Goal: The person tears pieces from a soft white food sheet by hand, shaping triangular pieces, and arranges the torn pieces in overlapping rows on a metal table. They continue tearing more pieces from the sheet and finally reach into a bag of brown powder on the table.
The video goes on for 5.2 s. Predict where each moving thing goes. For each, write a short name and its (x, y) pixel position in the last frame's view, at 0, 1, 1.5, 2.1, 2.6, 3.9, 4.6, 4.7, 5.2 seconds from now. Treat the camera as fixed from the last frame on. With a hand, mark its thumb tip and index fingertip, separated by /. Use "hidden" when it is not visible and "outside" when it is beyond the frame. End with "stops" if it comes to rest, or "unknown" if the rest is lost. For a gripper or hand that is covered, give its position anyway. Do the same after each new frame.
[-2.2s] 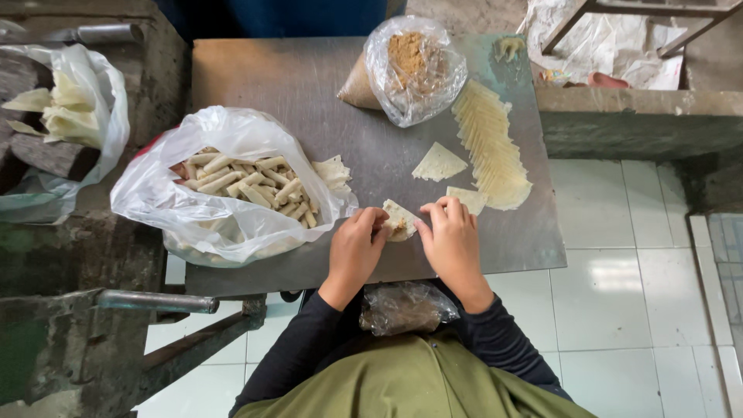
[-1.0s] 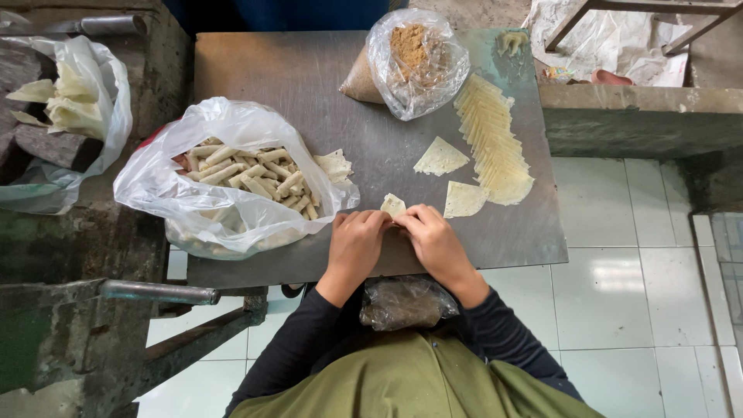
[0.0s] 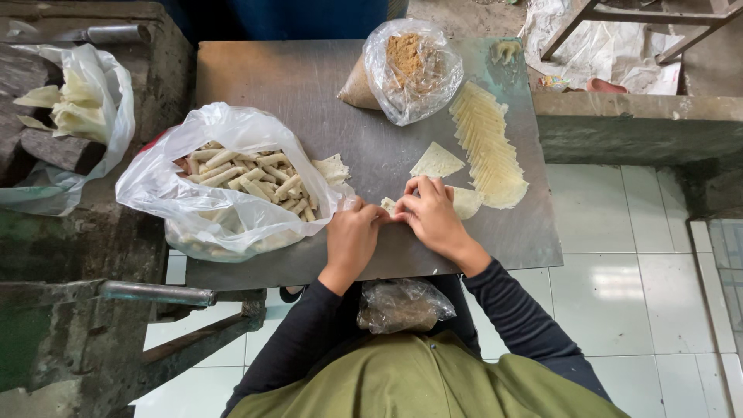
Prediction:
pale triangular pastry wrapper: (467, 203) (467, 203) (467, 203) (467, 203) (451, 201) (409, 203) stops
small clear plastic spoon: hidden hidden hidden hidden hidden hidden (405, 43) (404, 48) (434, 51)
left hand: (383, 220)/(383, 215) (378, 205)/(368, 206) (389, 205)/(384, 195) (258, 174)/(248, 173) (401, 244)/(401, 232) (395, 213)/(386, 205) (394, 207)/(387, 202) (394, 208)/(387, 202) (387, 210)/(382, 201)
right hand: (396, 219)/(401, 213) (394, 202)/(402, 195) (465, 248)/(434, 240) (464, 230)/(462, 217) (448, 216)/(448, 213) (389, 63)/(380, 52) (404, 40)/(398, 31) (402, 45)/(398, 39) (459, 41)/(448, 43)

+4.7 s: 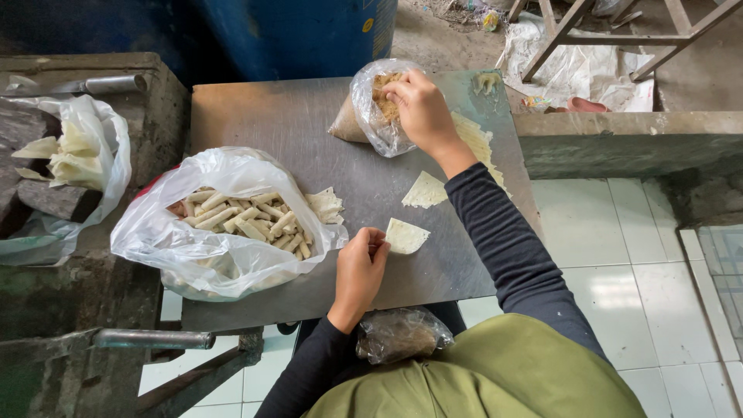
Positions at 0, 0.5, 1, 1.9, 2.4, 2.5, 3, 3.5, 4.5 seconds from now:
small clear plastic spoon: (389, 94) (418, 95) (423, 221) (444, 224) hidden hidden hidden hidden hidden
right hand: (387, 92)/(383, 87) (440, 86)/(430, 87) (454, 214)/(444, 214) (477, 235)/(467, 229) (430, 191)/(434, 176) (425, 225)/(430, 214) (410, 246)/(414, 237) (406, 257)/(398, 245) (401, 239)/(407, 232)

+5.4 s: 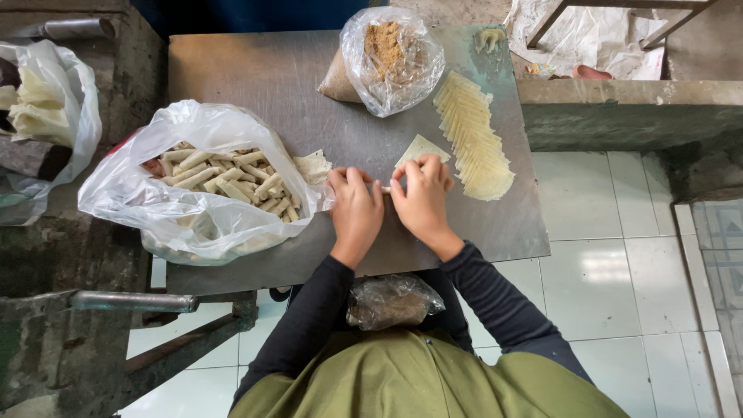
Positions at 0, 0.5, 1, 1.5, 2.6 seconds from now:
pale triangular pastry wrapper: (385, 189) (381, 164) hidden hidden hidden
pale triangular pastry wrapper: (421, 150) (414, 144) (387, 171) stops
clear bag of brown powder: (384, 62) (384, 62) (384, 62) (384, 62) (375, 41)
left hand: (378, 182)/(367, 178) (379, 170)/(376, 166) (225, 180)/(186, 163) (377, 178)/(363, 170) (347, 9)/outside
right hand: (391, 184)/(396, 179) (401, 163)/(405, 160) (397, 81)/(404, 65) (379, 39)/(386, 31) (397, 23)/(397, 19)

